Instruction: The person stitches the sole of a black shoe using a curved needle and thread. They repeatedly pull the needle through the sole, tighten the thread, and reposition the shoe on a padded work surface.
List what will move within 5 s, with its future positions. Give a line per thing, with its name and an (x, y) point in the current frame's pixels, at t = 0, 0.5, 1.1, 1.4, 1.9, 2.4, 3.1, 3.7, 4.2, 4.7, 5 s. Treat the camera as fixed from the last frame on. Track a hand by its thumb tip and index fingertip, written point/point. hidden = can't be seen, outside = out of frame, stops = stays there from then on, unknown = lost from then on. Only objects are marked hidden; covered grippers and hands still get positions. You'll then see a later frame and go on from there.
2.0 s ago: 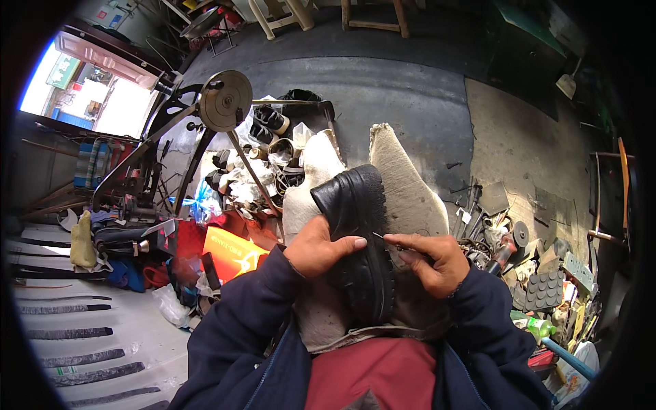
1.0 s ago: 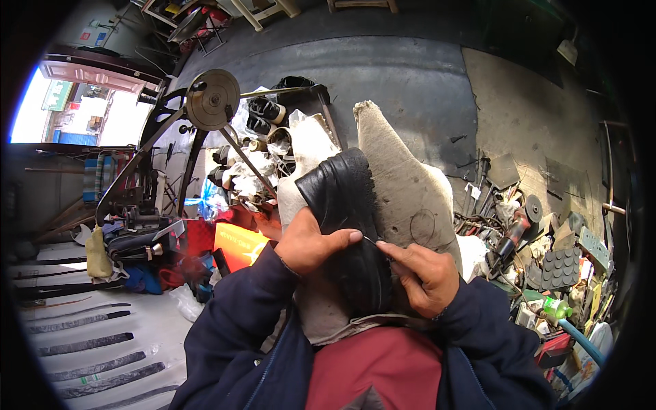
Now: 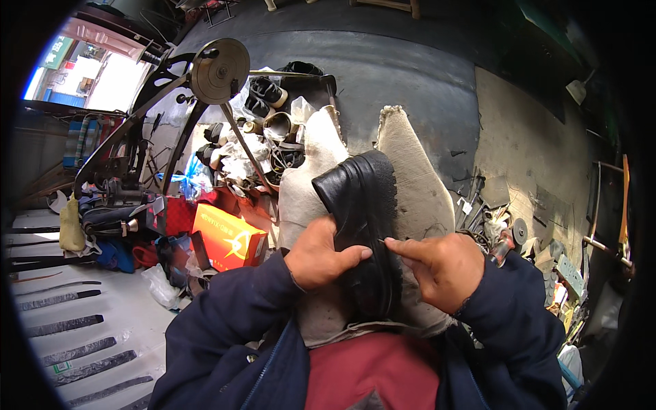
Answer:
black leather shoe: (366, 225) (369, 210) (371, 204) (369, 219) (352, 248) (380, 210) (360, 223) (352, 227) (358, 225) (363, 220) (367, 219)
curved stitching needle (awl): (384, 242) (395, 239) (398, 233) (399, 238) (399, 235) (405, 221) (403, 225) (422, 226) (436, 226) (442, 232) (435, 228)
left hand: (366, 254)/(370, 225) (384, 248)/(382, 233) (388, 240)/(385, 226) (380, 237)/(363, 221) (332, 216)/(340, 229) (363, 210)/(371, 205) (352, 231)/(351, 230) (364, 235)/(346, 239) (354, 245)/(345, 246) (358, 224)/(349, 229) (357, 224)/(343, 225)
right hand: (411, 264)/(393, 245) (408, 246)/(390, 237) (400, 238)/(396, 233) (403, 244)/(398, 237) (405, 243)/(401, 234) (408, 229)/(404, 220) (400, 232)/(400, 219) (390, 237)/(409, 213) (419, 240)/(451, 228) (436, 236)/(407, 230) (404, 248)/(422, 240)

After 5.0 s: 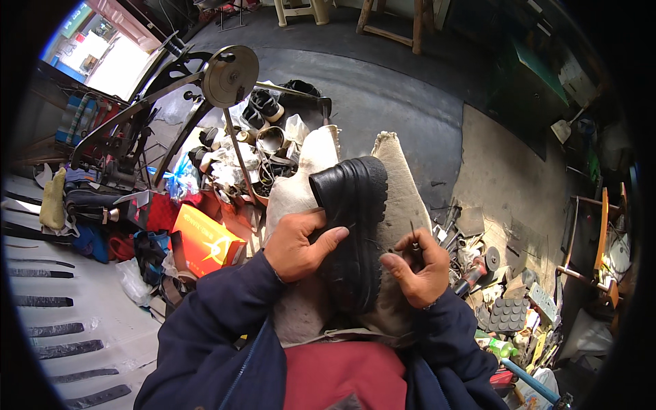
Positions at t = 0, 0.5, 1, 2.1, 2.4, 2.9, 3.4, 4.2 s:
curved stitching needle (awl): (414, 242) (398, 241) (399, 236) (391, 240) (390, 240) (390, 239) (381, 246) (376, 237)
thin black thread: (387, 249) hidden hidden (372, 237) (374, 241) (374, 241) (379, 245) (354, 225)
left hand: (344, 233)/(330, 233) (277, 211)/(298, 231) (223, 162)/(234, 196) (340, 235)/(347, 223) (344, 234)/(354, 224) (346, 233)/(356, 222) (356, 243)/(370, 230) (352, 232)/(352, 227)
right hand: (384, 258)/(401, 253) (366, 260)/(391, 243) (374, 256)/(396, 242) (392, 250)/(383, 244) (390, 252)/(383, 239) (393, 250)/(385, 239) (388, 259)/(378, 246) (392, 251)/(391, 244)

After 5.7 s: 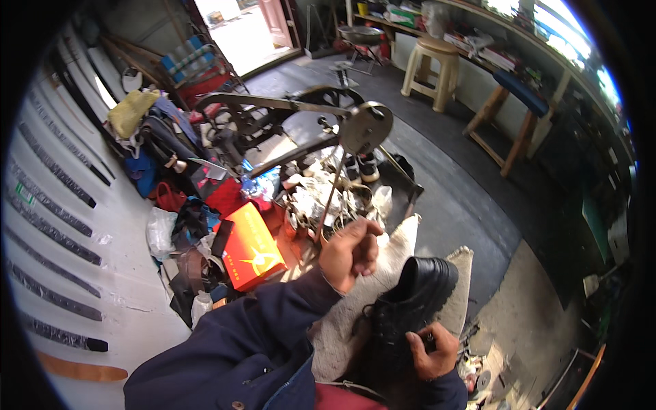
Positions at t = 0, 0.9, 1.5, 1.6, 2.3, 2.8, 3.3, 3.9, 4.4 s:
curved stitching needle (awl): (428, 339) (415, 344) (416, 344) (418, 345) (439, 330) (417, 327) stops
left hand: (360, 218)/(378, 233) (313, 188)/(321, 199) (395, 292)/(398, 268) (404, 306)/(406, 289) (405, 320)/(417, 294) (403, 318)/(412, 306) (400, 318)/(409, 307) (403, 319)/(411, 308) (401, 317)/(405, 315)
right hand: (410, 334)/(421, 339) (403, 331)/(414, 341) (404, 335)/(413, 342) (405, 336)/(414, 342) (440, 352)/(447, 329) (419, 354)/(422, 331) (418, 345)/(420, 327) (422, 350)/(424, 332) (417, 345)/(421, 326)

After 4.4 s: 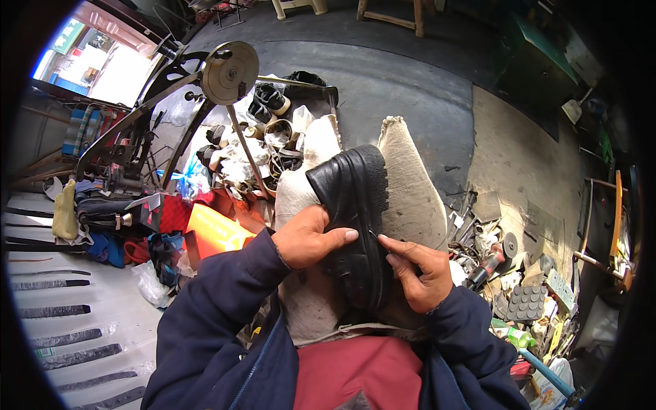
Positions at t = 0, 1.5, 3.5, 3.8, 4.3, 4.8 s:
curved stitching needle (awl): (377, 236) (376, 232) (394, 220) (377, 222) (385, 242) (506, 223)
thin black thread: hidden (402, 243) (403, 237) (410, 236) (411, 248) (425, 230)
left hand: (356, 235)/(365, 228) (356, 236)/(358, 238) (354, 233)/(350, 239) (354, 235)/(354, 239) (353, 239)/(345, 243) (358, 240)/(358, 241)
right hand: (394, 256)/(382, 234) (393, 256)/(382, 236) (400, 248)/(396, 221) (396, 250)/(385, 227) (401, 259)/(391, 239) (507, 226)/(504, 214)

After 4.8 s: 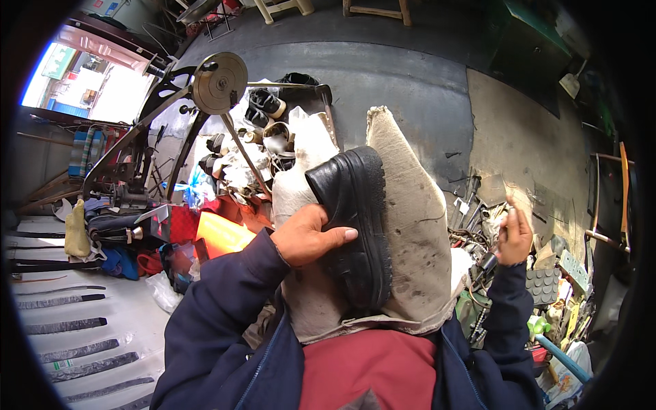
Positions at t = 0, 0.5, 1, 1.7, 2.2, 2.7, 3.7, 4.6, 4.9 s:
black leather shoe: (357, 220) (356, 222) (355, 222) (359, 220) (358, 213) (364, 210) (366, 211) (374, 214) (352, 225)
curved stitching needle (awl): (509, 205) (379, 244) (379, 249) (381, 248) (391, 243) (415, 234) (412, 222) stops
left hand: (354, 234)/(355, 235) (354, 244)/(360, 230) (356, 248)/(348, 243) (364, 262)/(345, 253) (375, 252)/(361, 245) (379, 254)/(370, 233) (357, 212)/(361, 206) (359, 228)/(368, 215) (343, 240)/(354, 232)
right hand: (511, 209)/(507, 196) (403, 272)/(385, 246) (398, 277)/(383, 253) (407, 256)/(388, 249) (397, 247)/(389, 244) (419, 242)/(412, 236) (416, 232)/(418, 223) (409, 238)/(415, 231) (406, 235)/(408, 226)

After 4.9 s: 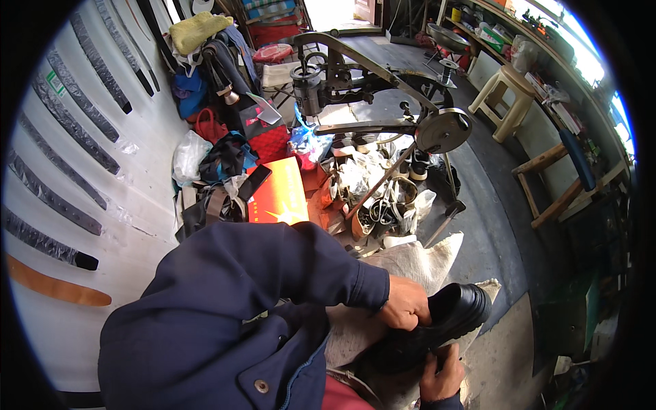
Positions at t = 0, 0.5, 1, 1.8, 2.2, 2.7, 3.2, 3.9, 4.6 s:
black leather shoe: (433, 328) (435, 324) (434, 327) (443, 328) (444, 330) (438, 326) (435, 325) (444, 317) (444, 317)
curved stitching needle (awl): (433, 354) (436, 355) (449, 371) (445, 380) (445, 377) (443, 359) (443, 357) (439, 356) (420, 360)
thin black thread: hidden hidden hidden hidden (431, 364) hidden hidden (435, 352) (427, 343)
left hand: (412, 327)/(415, 326) (421, 339)/(415, 330) (431, 338)/(421, 324) (439, 329)/(423, 321) (438, 330)/(436, 310) (438, 276)/(429, 299) (458, 232)/(430, 250) (428, 351)/(433, 344) (429, 334)/(435, 331)
right hand: (429, 356)/(437, 353) (421, 357)/(443, 358) (446, 383)/(446, 364) (444, 380)/(427, 387) (434, 371)/(432, 373) (417, 353)/(433, 367) (419, 354)/(436, 360) (431, 366)/(432, 357) (420, 378)/(422, 369)

